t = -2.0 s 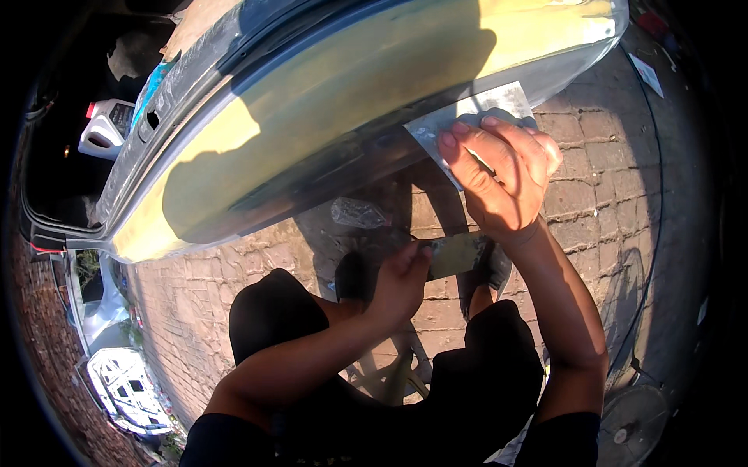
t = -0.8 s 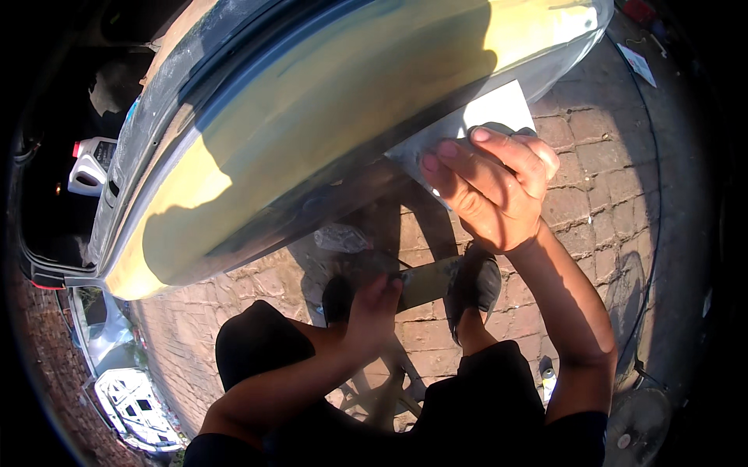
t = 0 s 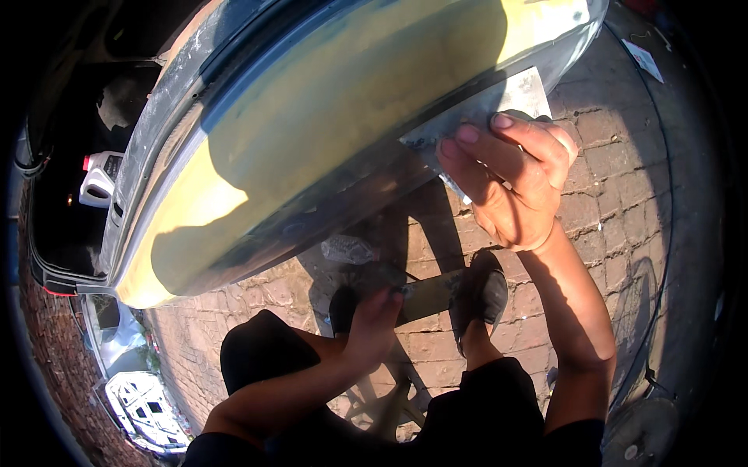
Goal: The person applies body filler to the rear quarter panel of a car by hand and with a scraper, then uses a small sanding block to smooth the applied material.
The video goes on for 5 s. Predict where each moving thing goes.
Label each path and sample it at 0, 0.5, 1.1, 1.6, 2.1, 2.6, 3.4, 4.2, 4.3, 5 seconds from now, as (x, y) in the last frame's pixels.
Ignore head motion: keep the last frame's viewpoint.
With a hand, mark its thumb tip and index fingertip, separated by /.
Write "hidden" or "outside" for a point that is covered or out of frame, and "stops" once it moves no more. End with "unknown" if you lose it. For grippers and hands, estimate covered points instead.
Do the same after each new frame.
wide metal scraper: (475, 119) (491, 120) (528, 75) (558, 77) (576, 68) (557, 60) (556, 350) (491, 105) (509, 171) (521, 102)
filler-coated putty knife: (428, 297) (429, 293) (433, 292) (438, 288) (439, 290) (438, 293) (460, 335) (409, 364) (396, 366) (314, 405)
left hand: (398, 296)/(404, 302) (399, 294)/(405, 299) (402, 293)/(409, 297) (409, 291)/(415, 294) (409, 291)/(418, 296) (409, 295)/(417, 297) (411, 312)/(433, 308) (350, 341)/(383, 341) (341, 346)/(371, 342) (263, 379)/(281, 378)
right hand: (452, 157)/(445, 152) (472, 154)/(475, 149) (509, 129)/(505, 107) (536, 117)/(530, 91) (555, 108)/(554, 81) (542, 111)/(537, 78) (582, 358)/(577, 329) (550, 124)/(510, 77) (542, 184)/(512, 158) (526, 113)/(529, 87)

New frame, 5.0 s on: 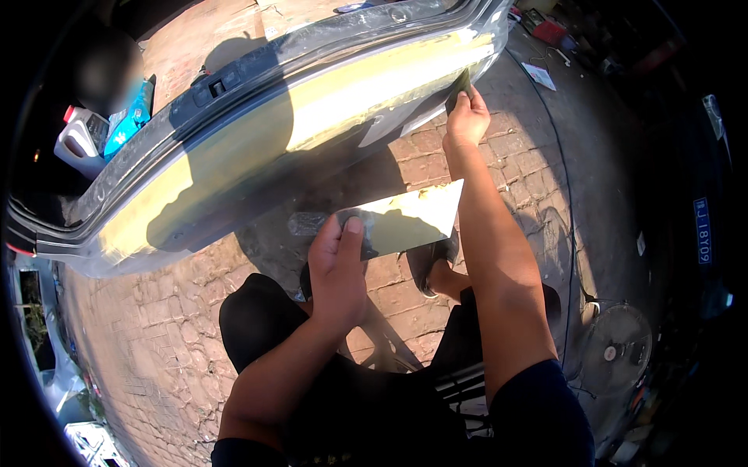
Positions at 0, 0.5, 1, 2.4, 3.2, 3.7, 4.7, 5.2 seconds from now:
wide metal scraper: (459, 89) (384, 125) (469, 228) (400, 110) (394, 120) (385, 164) (347, 119) (359, 122)
filler-coated putty knife: (403, 221) (382, 222) (394, 222) (492, 248) (481, 241) (513, 241) (434, 34) (438, 45)
left hand: (354, 221)/(369, 216) (334, 226)/(349, 219) (348, 211)/(362, 206) (444, 261)/(464, 246) (440, 254)/(456, 242) (461, 235)/(488, 228) outside/(456, 2) (448, 1)/(451, 14)
right hand: (463, 93)/(462, 83) (397, 133)/(396, 118) (475, 221)/(464, 215) (393, 135)/(380, 122) (383, 138)/(378, 128) (404, 162)/(399, 151) (347, 128)/(345, 125) (363, 124)/(357, 123)

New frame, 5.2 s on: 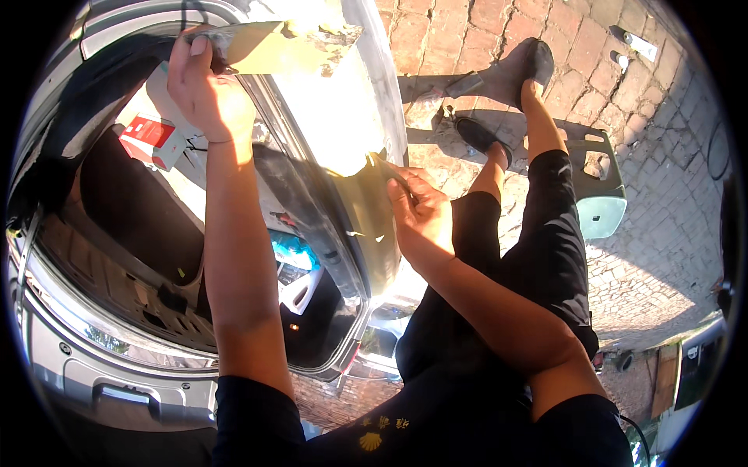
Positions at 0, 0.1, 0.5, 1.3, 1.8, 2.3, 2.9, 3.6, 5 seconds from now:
wide metal scraper: (386, 172) (403, 146) (406, 132) (393, 103) (365, 101) (363, 99) (344, 75) (332, 43) (345, 100)
filler-coated putty knife: (278, 49) (278, 53) (273, 58) (263, 66) (267, 74) (267, 73) (266, 91) (266, 84) (261, 85)
left hand: (187, 52)/(208, 31) (190, 49)/(209, 31) (194, 50)/(208, 34) (186, 49)/(213, 40) (199, 64)/(204, 52) (208, 55)/(199, 49) (209, 68)/(212, 69) (196, 62)/(217, 64) (209, 66)/(215, 62)
right hand: (391, 176)/(383, 166) (402, 158)/(393, 149) (404, 142)/(397, 135) (389, 123)/(384, 112) (369, 120)/(364, 105) (373, 106)/(367, 91) (357, 93)/(353, 71) (343, 63)/(335, 46) (357, 115)/(346, 99)

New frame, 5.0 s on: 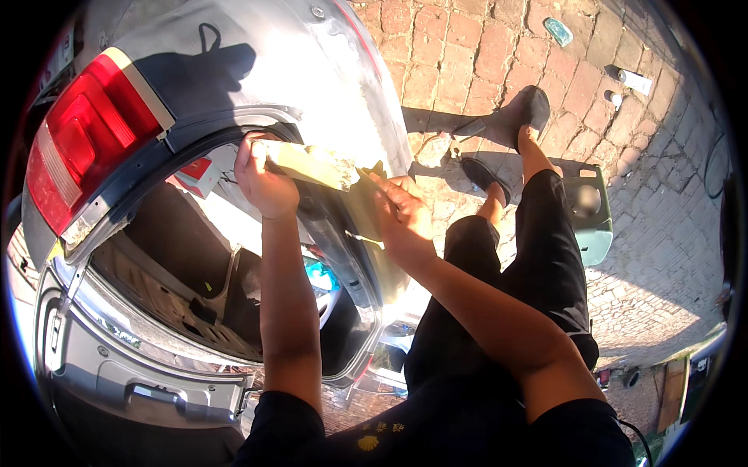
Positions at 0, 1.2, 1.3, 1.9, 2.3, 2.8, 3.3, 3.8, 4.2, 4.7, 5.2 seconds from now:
wide metal scraper: (369, 177) (424, 139) (395, 148) (404, 384) (474, 417) (473, 263) (461, 178) (461, 162) (482, 176) (496, 214) (552, 225)
filler-coated putty knife: (307, 165) (297, 267) (326, 314) (410, 357) (433, 393) (510, 298) (480, 204) (485, 191) (515, 192) (523, 221) (557, 204)
small teal sanding block: (559, 32) (559, 32) (559, 32) (559, 32) (559, 32) (559, 32) (559, 32) (559, 32) (559, 32) (554, 27) (602, 214)
green plastic stool: (586, 214) (586, 214) (586, 214) (586, 214) (586, 214) (586, 214) (535, 171) hidden hidden hidden hidden
left hand: (264, 146)/(269, 142) (262, 250)/(282, 255) (292, 291)/(311, 293) (370, 353)/(385, 347) (387, 380)/(400, 378) (434, 311)/(460, 293) (432, 193)/(445, 192) (439, 184)/(453, 184) (475, 203)/(483, 196) (492, 244)/(497, 230) (526, 231)/(538, 206)
right hand: (378, 190)/(370, 176) (427, 149)/(424, 150) (400, 160)/(399, 165) (423, 395)/(406, 381) (481, 423)/(476, 415) (532, 272)/(527, 258) (560, 173)/(563, 168) (567, 149)/(569, 140) (559, 34)/(573, 25) (560, 28)/(562, 27) (600, 216)/(600, 205)

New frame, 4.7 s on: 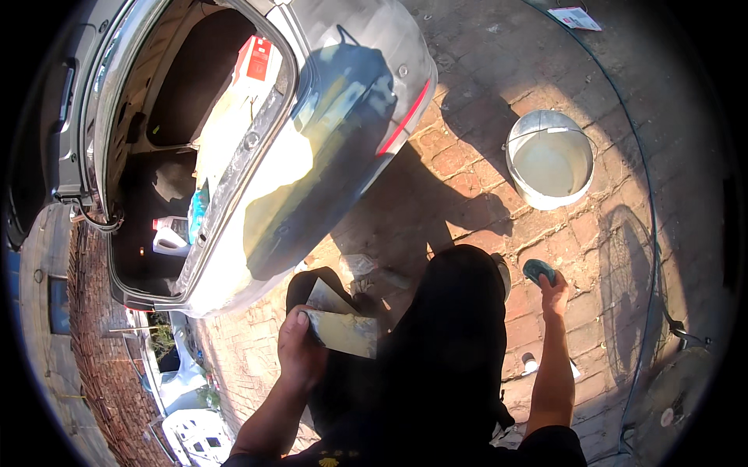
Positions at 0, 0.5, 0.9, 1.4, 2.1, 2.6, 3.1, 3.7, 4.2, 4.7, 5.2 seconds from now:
wide metal scraper: (330, 301) (354, 335) (257, 299) (246, 296) (277, 272) (300, 291) (303, 296) (305, 294) (302, 296) (300, 295) (303, 289)
filler-coated putty knife: (342, 333) (373, 310) (303, 330) (280, 317) (309, 276) (323, 296) (323, 302) (324, 301) (320, 305) (320, 304) (329, 296)
small teal sanding block: (539, 272) (418, 383) (425, 381) (315, 322) (385, 158) (331, 71) (345, 64) (331, 117) (323, 123) (355, 64) (340, 64)
left hand: (300, 315)/(317, 314) (327, 308)/(356, 294) (266, 324)/(293, 311) (255, 325)/(274, 302) (279, 289)/(291, 276) (301, 306)/(313, 297) (301, 310)/(313, 302) (302, 310)/(316, 303) (299, 312)/(313, 305) (299, 311)/(311, 303) (303, 304)/(316, 296)
right hand: (542, 276)/(545, 278) (410, 387)/(419, 376) (423, 385)/(434, 365) (337, 341)/(296, 331) (372, 149)/(381, 142) (333, 76)/(334, 63) (335, 64)/(354, 55) (321, 118)/(340, 115) (319, 130)/(335, 122) (355, 70)/(354, 61) (340, 71)/(340, 64)

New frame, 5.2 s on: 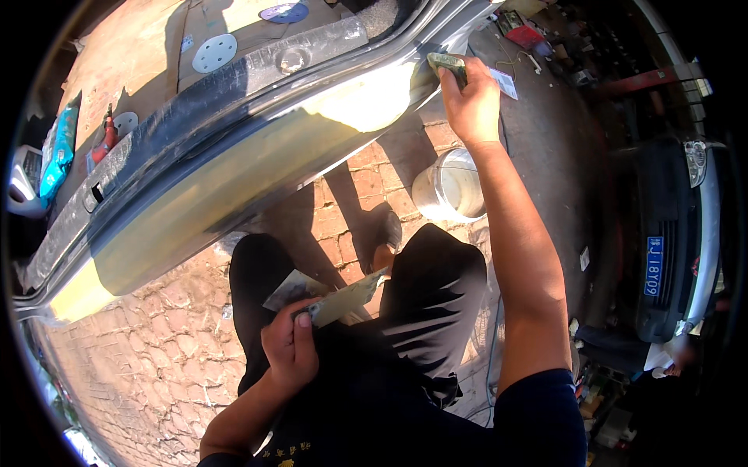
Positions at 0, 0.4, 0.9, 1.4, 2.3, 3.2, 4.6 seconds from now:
wide metal scraper: (294, 292) (301, 292) (300, 298) (298, 291) (309, 274) (255, 299) (263, 299)
filler-coated putty knife: (346, 299) (351, 301) (351, 306) (353, 301) (368, 272) (299, 293) (312, 296)
small teal sanding block: (448, 67) (430, 65) (442, 65) (417, 89) (393, 282) (396, 89) (391, 88)
left hand: (303, 312)/(315, 300) (310, 314)/(322, 301) (309, 320)/(320, 308) (305, 314)/(318, 299) (331, 300)/(337, 272) (267, 316)/(272, 295) (279, 318)/(286, 298)
right hand: (442, 70)/(443, 63) (429, 74)/(433, 65) (440, 71)/(443, 60) (416, 100)/(420, 89) (402, 283)/(404, 271) (395, 96)/(410, 99) (390, 95)/(401, 88)

